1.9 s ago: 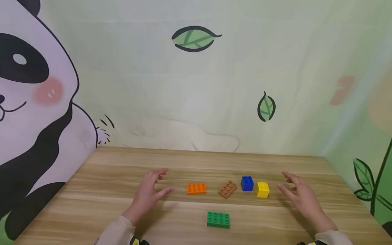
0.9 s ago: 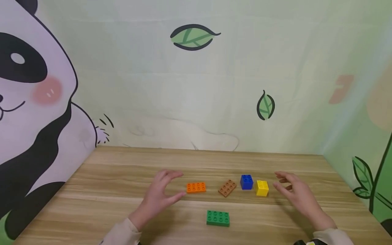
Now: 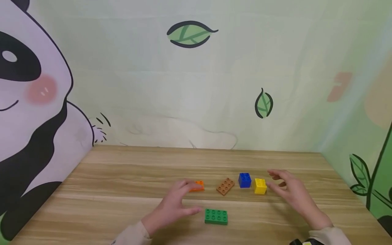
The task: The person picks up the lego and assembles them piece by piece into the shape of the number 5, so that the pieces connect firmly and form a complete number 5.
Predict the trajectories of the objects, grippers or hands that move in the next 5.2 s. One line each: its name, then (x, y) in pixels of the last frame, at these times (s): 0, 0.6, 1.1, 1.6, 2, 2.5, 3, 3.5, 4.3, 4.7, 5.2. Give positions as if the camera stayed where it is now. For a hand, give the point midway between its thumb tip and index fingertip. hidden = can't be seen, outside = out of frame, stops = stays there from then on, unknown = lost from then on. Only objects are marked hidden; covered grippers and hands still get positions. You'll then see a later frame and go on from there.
yellow square lego brick: (260, 186) (260, 186) (260, 186) (260, 186) (260, 185) (260, 186) (263, 182) (261, 179) (250, 183) (243, 188) (238, 192)
left hand: (200, 193) (207, 200) (209, 207) (208, 208) stops
right hand: (259, 172) (257, 175) (257, 176) (255, 179) (255, 179) (255, 179) (258, 176) (255, 175) (245, 178) (239, 182) (233, 186)

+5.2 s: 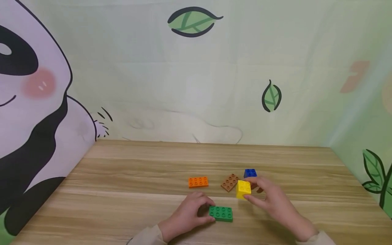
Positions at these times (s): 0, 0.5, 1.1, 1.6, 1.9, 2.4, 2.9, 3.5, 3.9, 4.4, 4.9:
yellow square lego brick: (243, 190) (238, 195) (231, 201) (229, 205) (228, 206) stops
right hand: (238, 184) (232, 188) (225, 194) (223, 198) (222, 199) stops

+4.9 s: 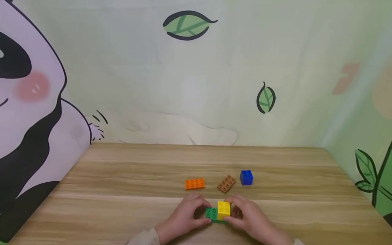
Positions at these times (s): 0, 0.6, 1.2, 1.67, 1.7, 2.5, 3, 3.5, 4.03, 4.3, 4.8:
left hand: (208, 207) (208, 208) (209, 208) (209, 205) (209, 204) (196, 183) (191, 178) (189, 179) (190, 180) (193, 180) (194, 180)

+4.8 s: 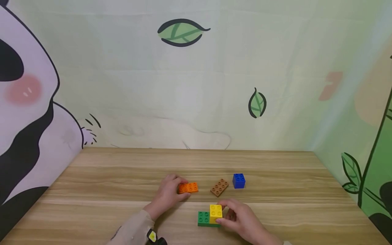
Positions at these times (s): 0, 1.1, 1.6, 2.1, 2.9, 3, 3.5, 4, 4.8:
orange flat lego plate: (189, 187) (194, 186) (205, 192) (208, 200) (210, 208) stops
left hand: (188, 183) (193, 181) (203, 188) (208, 195) (210, 202) stops

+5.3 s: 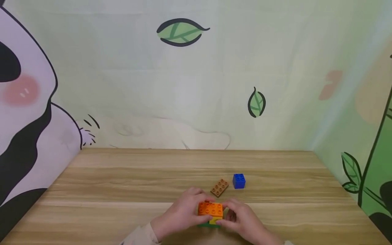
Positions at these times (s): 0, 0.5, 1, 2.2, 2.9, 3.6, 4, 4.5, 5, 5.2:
orange flat lego plate: (211, 210) (210, 211) (203, 213) stops
blue square lego brick: (239, 181) (239, 181) (239, 181) (239, 181) (239, 181) (239, 182) (239, 182) (240, 180) (233, 182) (229, 183)
left hand: (211, 202) (208, 202) (202, 202) (202, 203) unknown
right hand: (212, 209) (212, 209) (213, 205) (229, 184) (235, 174) (233, 175) (234, 175) (234, 173) (228, 175) (224, 177)

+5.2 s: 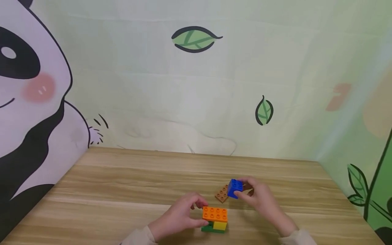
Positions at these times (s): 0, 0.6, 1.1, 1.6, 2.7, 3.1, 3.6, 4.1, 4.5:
blue square lego brick: (235, 189) (220, 200) (214, 206) (212, 208) stops
right hand: (230, 182) (215, 193) (209, 199) (206, 202) stops

